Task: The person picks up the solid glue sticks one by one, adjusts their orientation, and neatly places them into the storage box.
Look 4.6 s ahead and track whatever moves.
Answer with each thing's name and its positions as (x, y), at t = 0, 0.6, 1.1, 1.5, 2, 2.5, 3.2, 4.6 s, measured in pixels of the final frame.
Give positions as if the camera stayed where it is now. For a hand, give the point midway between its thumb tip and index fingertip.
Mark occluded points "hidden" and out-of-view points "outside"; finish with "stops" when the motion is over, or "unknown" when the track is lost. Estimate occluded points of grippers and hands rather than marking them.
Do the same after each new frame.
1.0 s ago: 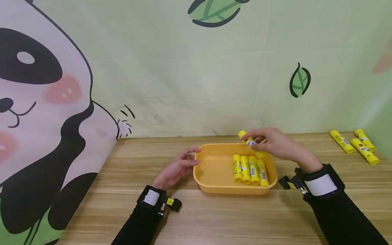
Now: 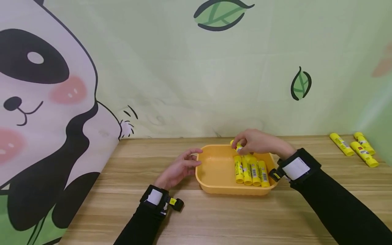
yellow glue stick: (241, 150) (238, 153) (237, 156) (236, 160) (234, 164) (231, 168) stops
right hand: (230, 149) (228, 154) (225, 156) (223, 158) (224, 160) (221, 166) (220, 167) (218, 155)

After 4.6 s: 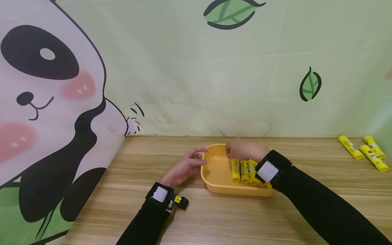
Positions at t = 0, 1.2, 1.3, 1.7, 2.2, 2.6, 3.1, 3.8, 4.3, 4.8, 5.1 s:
right hand: (223, 154) (237, 136) (240, 135) (252, 130) (267, 126) (273, 127) (277, 131) (289, 128) (308, 124) (324, 125) (329, 125)

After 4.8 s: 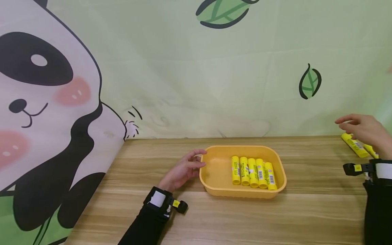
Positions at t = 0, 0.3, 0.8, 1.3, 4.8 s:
yellow glue stick: (355, 145) (355, 145) (355, 145) (355, 145) (336, 136)
right hand: (326, 123) (331, 124) (331, 127) (332, 131) (320, 133)

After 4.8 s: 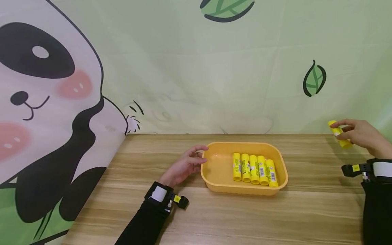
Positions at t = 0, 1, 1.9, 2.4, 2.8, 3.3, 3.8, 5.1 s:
yellow glue stick: (340, 134) (332, 133) (330, 130) (328, 128) (327, 128) (323, 127) (319, 128) (309, 130)
right hand: (323, 131) (316, 130) (314, 127) (311, 125) (311, 125) (306, 125) (302, 126) (293, 129)

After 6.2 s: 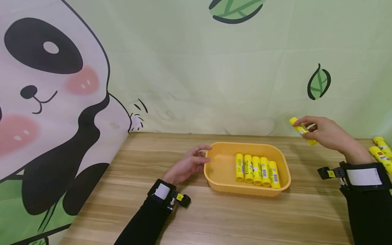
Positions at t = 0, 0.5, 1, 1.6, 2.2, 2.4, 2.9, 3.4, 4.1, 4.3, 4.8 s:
yellow glue stick: (303, 131) (301, 132) (301, 131) (300, 132) (293, 133) (290, 133) (285, 134) (278, 137) (265, 141) (262, 142) (254, 146)
right hand: (288, 130) (286, 131) (286, 131) (285, 131) (279, 132) (277, 133) (272, 135) (265, 137) (255, 143) (252, 145) (243, 148)

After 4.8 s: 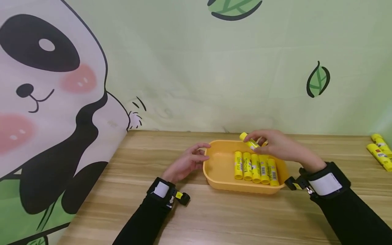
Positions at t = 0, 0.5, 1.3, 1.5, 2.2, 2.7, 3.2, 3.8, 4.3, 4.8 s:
yellow glue stick: (253, 144) (241, 150) (235, 154) (236, 157) (232, 165) stops
right hand: (242, 146) (230, 151) (224, 153) (223, 154) (222, 159) (222, 161) (221, 160) (224, 153) (228, 146) (234, 142)

